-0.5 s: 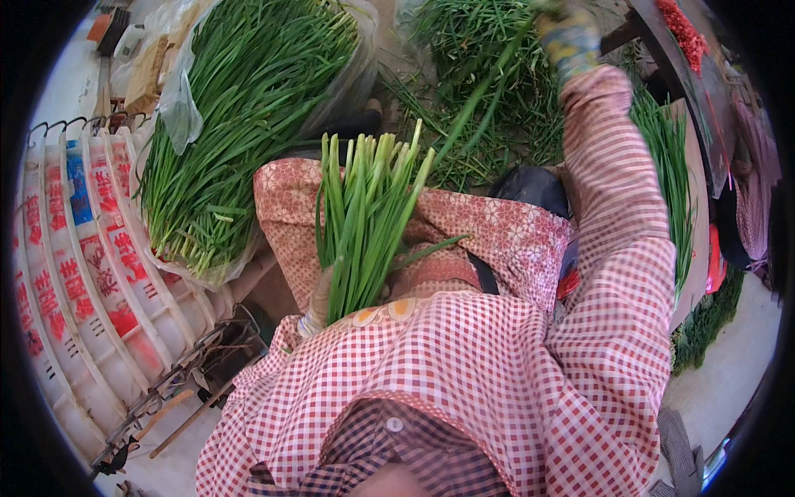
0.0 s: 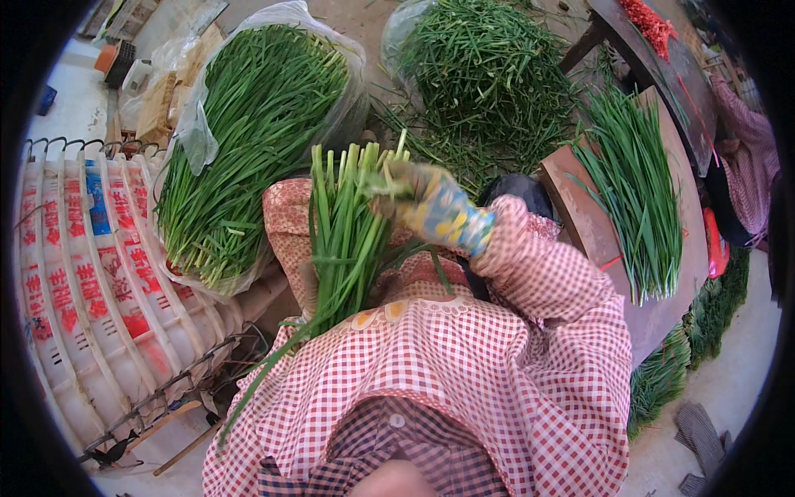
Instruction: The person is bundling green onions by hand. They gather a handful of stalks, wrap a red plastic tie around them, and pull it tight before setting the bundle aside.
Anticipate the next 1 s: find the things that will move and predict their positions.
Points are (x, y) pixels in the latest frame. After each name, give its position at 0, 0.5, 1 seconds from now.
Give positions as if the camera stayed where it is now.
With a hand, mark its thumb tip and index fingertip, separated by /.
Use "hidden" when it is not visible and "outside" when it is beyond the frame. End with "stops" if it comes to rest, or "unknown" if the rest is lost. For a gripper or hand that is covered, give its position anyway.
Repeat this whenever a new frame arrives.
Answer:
left hand: (331, 271)/(366, 263) (356, 300)/(366, 264) (360, 302)/(362, 262)
right hand: (374, 202)/(366, 182) (460, 91)/(461, 71) (386, 201)/(381, 165)

